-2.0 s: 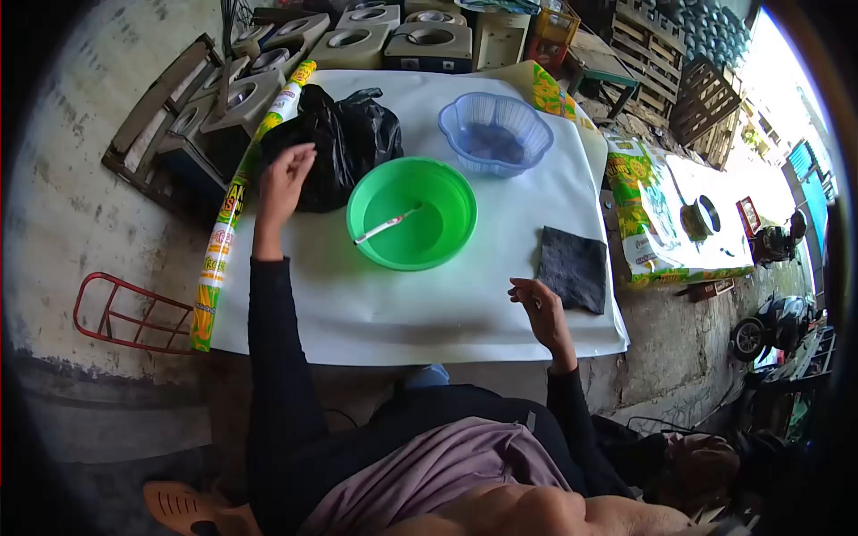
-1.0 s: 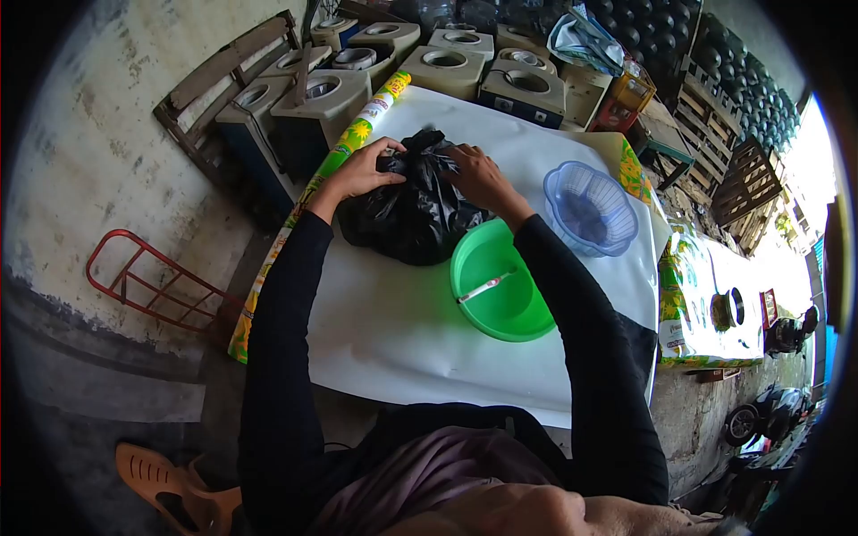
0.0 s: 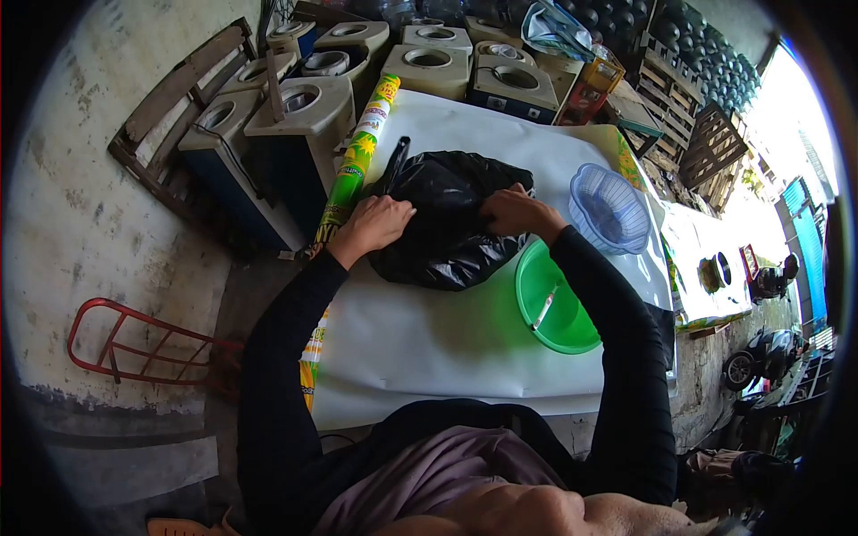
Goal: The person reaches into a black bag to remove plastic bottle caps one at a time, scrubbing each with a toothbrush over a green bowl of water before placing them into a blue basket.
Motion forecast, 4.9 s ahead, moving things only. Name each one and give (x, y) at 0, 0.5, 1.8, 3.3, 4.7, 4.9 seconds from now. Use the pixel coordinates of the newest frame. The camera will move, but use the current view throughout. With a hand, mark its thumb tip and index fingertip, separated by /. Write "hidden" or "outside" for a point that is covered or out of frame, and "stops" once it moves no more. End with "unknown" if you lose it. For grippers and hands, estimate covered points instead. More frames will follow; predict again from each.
red and white toothbrush: (546, 307) (546, 307) (546, 307) (590, 309) (612, 302) (608, 302)
blue bottle cap: hidden hidden hidden (480, 189) (578, 283) (582, 289)
left hand: (407, 217)/(403, 211) (383, 246)/(410, 190) (401, 249)/(414, 177) (478, 193)/(472, 186) (581, 284)/(575, 272) (580, 282)/(581, 278)
right hand: (478, 237)/(484, 224) (525, 169)/(523, 161) (514, 218)/(510, 188) (603, 325)/(603, 316) (626, 317)/(622, 306) (622, 318)/(619, 307)

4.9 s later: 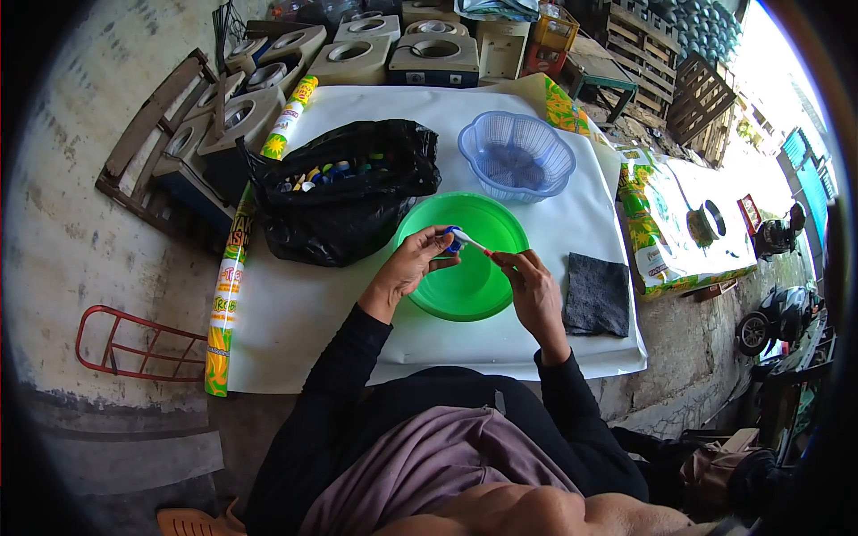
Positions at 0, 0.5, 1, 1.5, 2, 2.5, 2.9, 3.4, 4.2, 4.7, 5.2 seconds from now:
red and white toothbrush: (487, 252) (476, 254) (489, 252) (469, 267) (482, 252) (483, 258) (481, 258) (489, 255) (483, 263) (492, 257) (492, 271)
blue bottle cap: (453, 240) (436, 226) (426, 236) (438, 242) (438, 245) (442, 245) (440, 245) (443, 248) (432, 244) (405, 238) (405, 244)
left hand: (444, 233)/(454, 229) (438, 228)/(444, 225) (438, 256)/(430, 232) (448, 259)/(439, 236) (446, 252)/(442, 239) (445, 252)/(439, 239) (443, 254)/(438, 240) (445, 255)/(439, 242) (439, 249)/(439, 235) (432, 244)/(424, 235) (437, 251)/(437, 237)
right hand: (505, 269)/(500, 256) (496, 260)/(487, 250) (501, 259)/(492, 249) (486, 276)/(480, 267) (498, 264)/(494, 256) (499, 269)/(495, 262) (499, 271)/(495, 261) (506, 265)/(500, 257) (500, 275)/(493, 267) (496, 266)/(491, 257) (482, 283)/(483, 273)

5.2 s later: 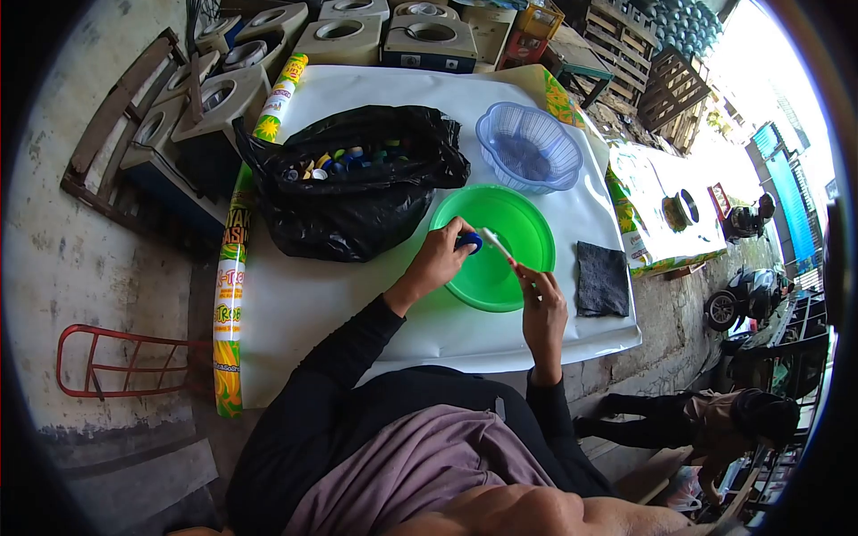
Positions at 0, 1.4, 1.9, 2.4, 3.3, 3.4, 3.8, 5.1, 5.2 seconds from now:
red and white toothbrush: (511, 260) (516, 250) (524, 252) (519, 249) (553, 258) (553, 260) (526, 253) (521, 251) (528, 248)
blue bottle cap: (469, 243) (473, 250) (469, 245) (475, 239) (535, 155) (544, 143) stops
left hand: (473, 244)/(473, 231) (474, 258)/(468, 239) (467, 247)/(463, 231) (474, 246)/(472, 223) (531, 144)/(524, 136) (497, 131)/(493, 130) (352, 177)/(347, 162) (487, 248)/(484, 231) (486, 251)/(482, 237)
right hand: (525, 276)/(523, 266) (533, 261)/(527, 253) (537, 266)/(532, 257) (536, 261)/(531, 253) (567, 272)/(562, 263) (566, 273)/(563, 263) (542, 266)/(538, 253) stops

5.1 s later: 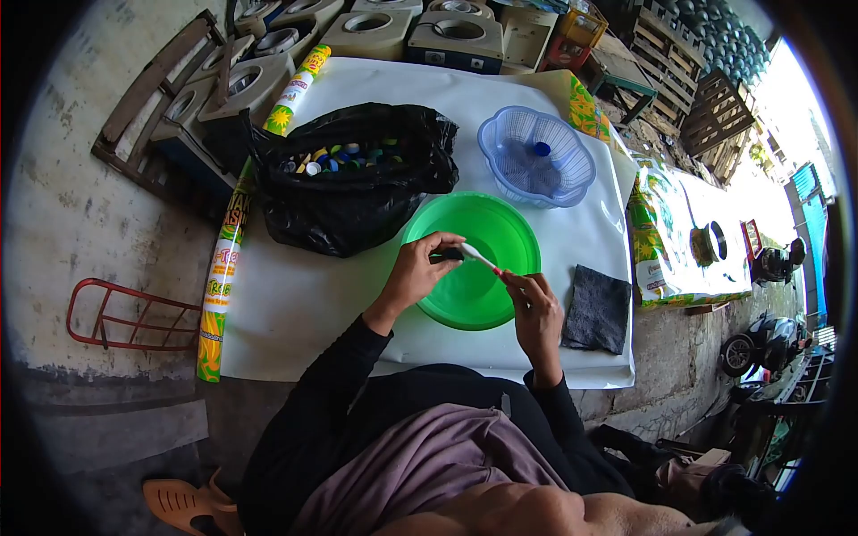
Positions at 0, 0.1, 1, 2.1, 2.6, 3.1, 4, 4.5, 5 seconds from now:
red and white toothbrush: (496, 269) (505, 267) (510, 274) (518, 254) (489, 266) (502, 261) (499, 269) (496, 259) (507, 268)
dark blue bottle cap: (450, 253) (455, 252) (456, 259) (456, 252) (445, 254) (440, 238) (440, 247) stops
left hand: (460, 260)/(459, 243) (460, 263)/(458, 248) (466, 268)/(465, 256) (461, 258)/(468, 239) (460, 267)/(455, 242) (446, 235)/(451, 233) (444, 233)/(449, 237) (449, 234)/(458, 248) (468, 250)/(460, 238)
right hand: (510, 288)/(508, 276) (516, 285)/(514, 274) (521, 289)/(517, 276) (534, 268)/(531, 257) (509, 279)/(504, 266) (520, 272)/(513, 261) (516, 277)/(504, 266) (518, 275)/(512, 259) (530, 281)/(523, 266)

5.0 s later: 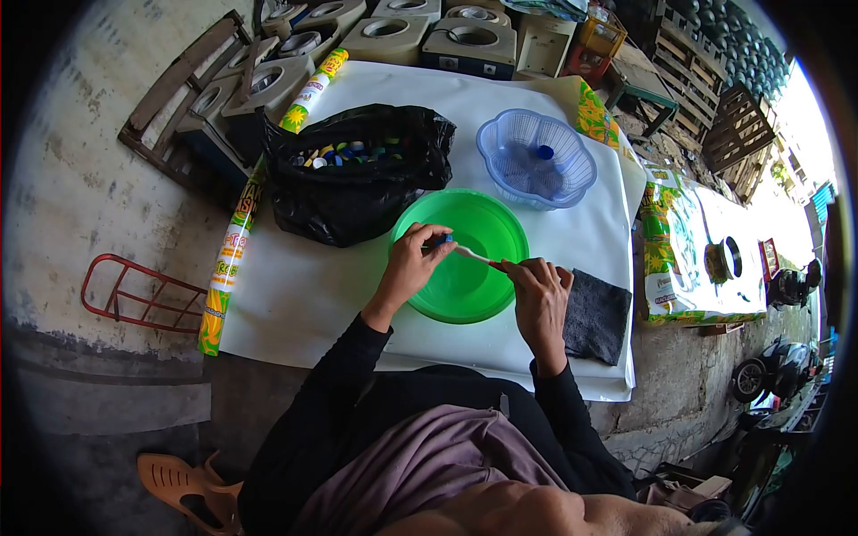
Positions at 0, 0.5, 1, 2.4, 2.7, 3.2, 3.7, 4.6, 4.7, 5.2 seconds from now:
red and white toothbrush: (491, 263) (510, 280) (518, 279) (465, 268) (488, 258) (492, 258) (479, 261) (484, 256) (477, 262) (472, 259)
dark blue bottle cap: (438, 241) (453, 236) (527, 166) stops
blue bottle cap: hidden hidden hidden (440, 251) (435, 247) (435, 248) (430, 245) (431, 234) (433, 232) (439, 240)
left hand: (453, 244)/(447, 232) (467, 245)/(472, 227) (457, 141)/(456, 131) (443, 264)/(448, 237) (438, 256)/(443, 236) (443, 256)/(440, 241) (438, 249)/(435, 240) (437, 239)/(439, 230) (432, 230)/(439, 224) (432, 228)/(442, 236)
right hand: (514, 278)/(506, 262) (533, 289)/(527, 276) (536, 292)/(533, 280) (488, 283)/(483, 269) (502, 274)/(499, 261) (504, 274)/(502, 261) (497, 272)/(493, 260) stops

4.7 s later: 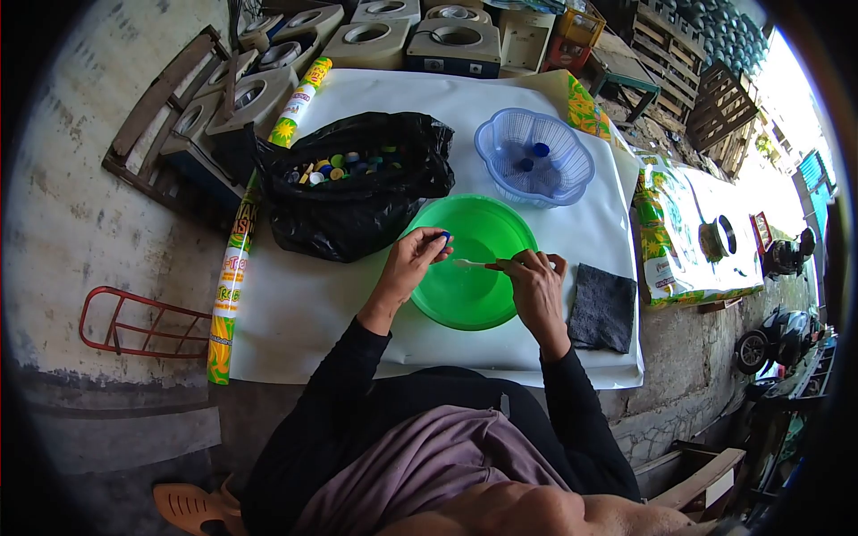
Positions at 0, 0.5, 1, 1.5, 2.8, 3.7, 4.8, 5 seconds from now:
red and white toothbrush: (489, 267) (486, 265) (491, 267) (507, 256) (495, 259) (495, 269) (496, 262) (490, 262)
blue bottle cap: (442, 240) (449, 248) (452, 249) (449, 256) (441, 251) (442, 250) (445, 241) (451, 246)
left hand: (442, 239)/(447, 232) (442, 236)/(452, 243) (449, 242)/(456, 248) (461, 265)/(454, 249) (448, 257)/(440, 242) (450, 259)/(449, 245) (449, 242)/(450, 237) (450, 240)/(454, 239)

